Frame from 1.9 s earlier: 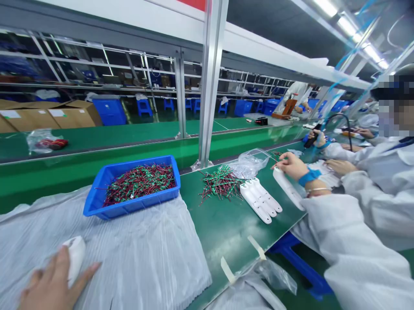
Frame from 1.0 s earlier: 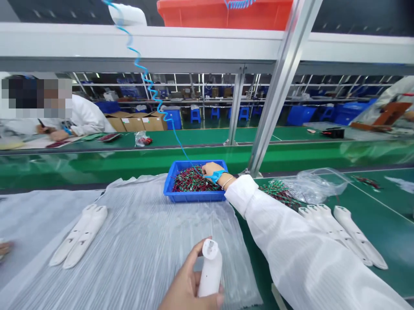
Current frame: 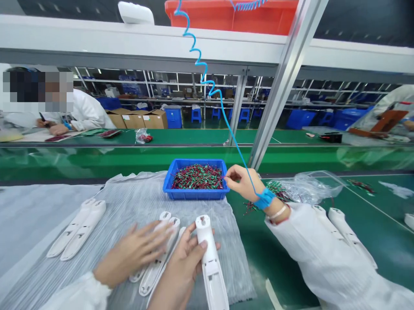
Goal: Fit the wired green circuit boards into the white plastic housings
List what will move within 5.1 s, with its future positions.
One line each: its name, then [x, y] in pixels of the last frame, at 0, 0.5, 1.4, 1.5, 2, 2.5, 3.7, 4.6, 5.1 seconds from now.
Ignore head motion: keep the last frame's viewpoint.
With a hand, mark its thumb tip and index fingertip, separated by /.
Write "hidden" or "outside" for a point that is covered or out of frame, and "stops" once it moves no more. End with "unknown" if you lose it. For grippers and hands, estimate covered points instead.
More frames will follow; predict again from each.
white plastic housing: [211, 265] [221, 266] [226, 279] [226, 280] [227, 285] [229, 288] [226, 289] [315, 256] [364, 238]
wired green circuit board: [224, 179] [224, 218] [228, 232] [231, 228] [233, 245] [236, 241] [244, 269] hidden hidden
left hand: [185, 234]/[189, 224] [221, 247]/[209, 222] [227, 256]/[221, 229] [226, 255]/[220, 229] [232, 268]/[227, 239] [238, 271]/[233, 240] [236, 284]/[242, 272] unknown
right hand: [226, 179]/[226, 180] [236, 218]/[231, 218] [242, 245]/[234, 242] [249, 244]/[241, 243] [248, 272]/[235, 265] [251, 258]/[237, 251] [248, 270]/[261, 252] unknown

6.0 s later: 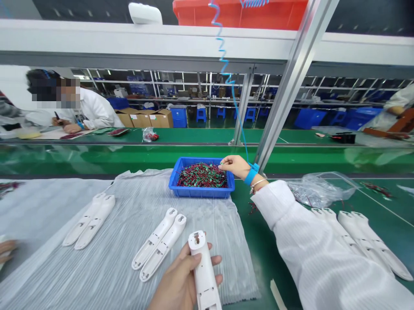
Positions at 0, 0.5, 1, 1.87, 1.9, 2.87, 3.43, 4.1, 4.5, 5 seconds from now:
white plastic housing: [204, 274] [221, 286] [221, 295] [219, 280] [219, 279] [234, 282] [407, 238] [393, 238] [385, 238] [385, 238]
white plastic housing: [163, 247] [163, 247] [163, 247] [163, 247] [163, 247] [163, 247] [163, 247] [168, 251] [197, 259] [197, 260]
wired green circuit board: [218, 167] [214, 227] [219, 240] [229, 246] [229, 246] [243, 273] [388, 203] hidden hidden hidden
left hand: [201, 250]/[201, 238] [215, 247]/[203, 222] [218, 259]/[212, 236] [225, 261]/[225, 254] [225, 260]/[225, 254] [230, 282]/[241, 282] [177, 229]/[171, 214] [184, 232]/[175, 219] [202, 247]/[199, 237] [199, 242]/[198, 231]
right hand: [218, 166]/[219, 167] [235, 225]/[228, 224] [229, 246]/[219, 237] [228, 248]/[229, 239] [228, 248]/[229, 238] [244, 276]/[238, 263] [381, 197]/[377, 202] [305, 161]/[301, 165] [205, 167]/[206, 167] [210, 162]/[211, 162]

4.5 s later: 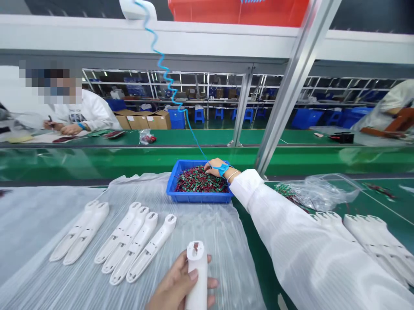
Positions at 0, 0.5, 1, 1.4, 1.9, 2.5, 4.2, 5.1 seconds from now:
white plastic housing: [197, 277] [198, 278] [209, 285] [219, 293] [225, 306] [216, 303] [404, 230] [400, 259]
white plastic housing: [151, 248] [151, 248] [151, 248] [151, 248] [151, 248] [151, 248] [156, 268] [210, 278]
wired green circuit board: hidden [210, 168] [223, 180] [218, 238] [224, 247] [227, 256] hidden hidden
left hand: [203, 263]/[200, 250] [199, 257]/[198, 243] [208, 246]/[205, 233] [215, 251]/[206, 230] [224, 270]/[220, 245] [223, 274]/[227, 257] [174, 256]/[159, 233] [204, 240]/[196, 224]
right hand: [204, 170]/[206, 170] [209, 166]/[211, 165] [228, 180]/[222, 176] [243, 233]/[231, 231] [232, 252]/[225, 253] [228, 267]/[233, 246] [358, 169]/[345, 173] [229, 204]/[223, 202]

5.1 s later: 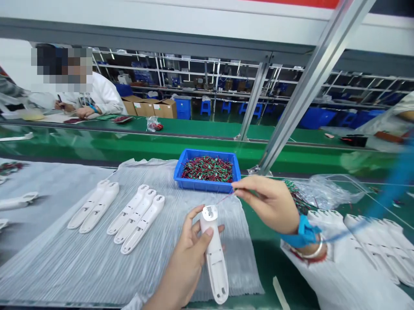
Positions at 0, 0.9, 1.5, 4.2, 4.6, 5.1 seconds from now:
white plastic housing: [214, 254] [223, 270] [216, 259] hidden hidden outside
white plastic housing: [143, 224] [143, 224] [143, 224] [207, 253] [207, 252] [225, 249]
wired green circuit board: [219, 203] [223, 221] [231, 229] hidden hidden hidden
wired green circuit board: hidden hidden hidden hidden [215, 163] [235, 174]
left hand: [211, 221]/[202, 207] [225, 240]/[218, 217] [222, 247]/[228, 228] [219, 269]/[205, 226] [209, 232]/[201, 219] [211, 219]/[209, 207]
right hand: [238, 190]/[233, 187] [230, 225]/[224, 219] [232, 237]/[238, 203] unknown

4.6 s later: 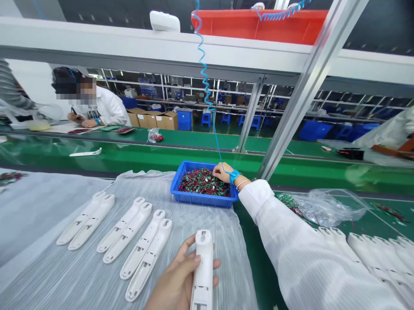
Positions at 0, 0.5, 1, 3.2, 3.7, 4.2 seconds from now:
white plastic housing: [202, 274] [221, 276] [227, 290] hidden hidden hidden
wired green circuit board: [213, 176] [229, 189] [228, 233] hidden hidden hidden
left hand: [203, 251]/[196, 236] [205, 236]/[204, 223] [168, 267]/[170, 252] unknown
right hand: [212, 172]/[213, 171] [238, 189]/[234, 188] [234, 235]/[229, 235] unknown

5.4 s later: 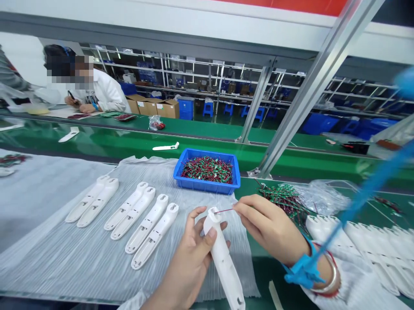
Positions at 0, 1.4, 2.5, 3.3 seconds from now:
white plastic housing: [223, 260] [213, 259] [212, 272] [222, 273]
wired green circuit board: [217, 212] [229, 225] [228, 231] [241, 247]
left hand: [214, 223]/[206, 208] [220, 237]/[226, 228] [223, 237]/[228, 230] [228, 253]/[237, 245]
right hand: [243, 211]/[232, 211] [232, 227]/[240, 219] [229, 235]/[248, 221] [246, 253]/[249, 231]

